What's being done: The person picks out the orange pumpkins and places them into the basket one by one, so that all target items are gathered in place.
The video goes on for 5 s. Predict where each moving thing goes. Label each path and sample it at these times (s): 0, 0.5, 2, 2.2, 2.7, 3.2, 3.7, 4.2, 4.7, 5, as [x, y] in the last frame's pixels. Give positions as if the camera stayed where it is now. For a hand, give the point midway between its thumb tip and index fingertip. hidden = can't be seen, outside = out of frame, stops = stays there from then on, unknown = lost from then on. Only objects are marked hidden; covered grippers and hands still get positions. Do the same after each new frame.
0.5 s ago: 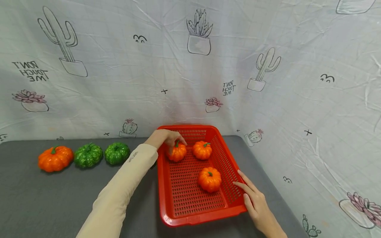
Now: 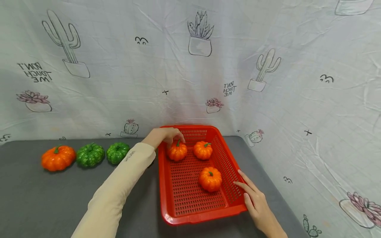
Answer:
large orange pumpkin: [58, 159] [58, 159] [58, 159] [60, 159] [69, 168] [68, 169] [68, 169] [70, 170] [73, 171] [72, 166]
left hand: [176, 147] [162, 132] [61, 144] [60, 148] [55, 159] [64, 165] [68, 160] [74, 164] [77, 167] [76, 160]

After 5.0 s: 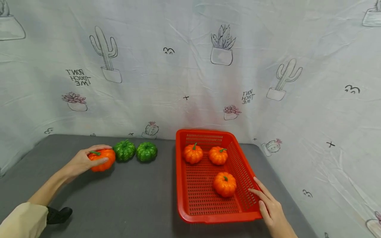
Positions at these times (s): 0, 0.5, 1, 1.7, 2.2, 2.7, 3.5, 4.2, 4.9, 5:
large orange pumpkin: [102, 160] [111, 160] [138, 159] [192, 159] [203, 164] [207, 170] [201, 178] stops
left hand: [105, 155] [115, 155] [143, 153] [194, 159] [207, 164] [209, 172] [203, 180] stops

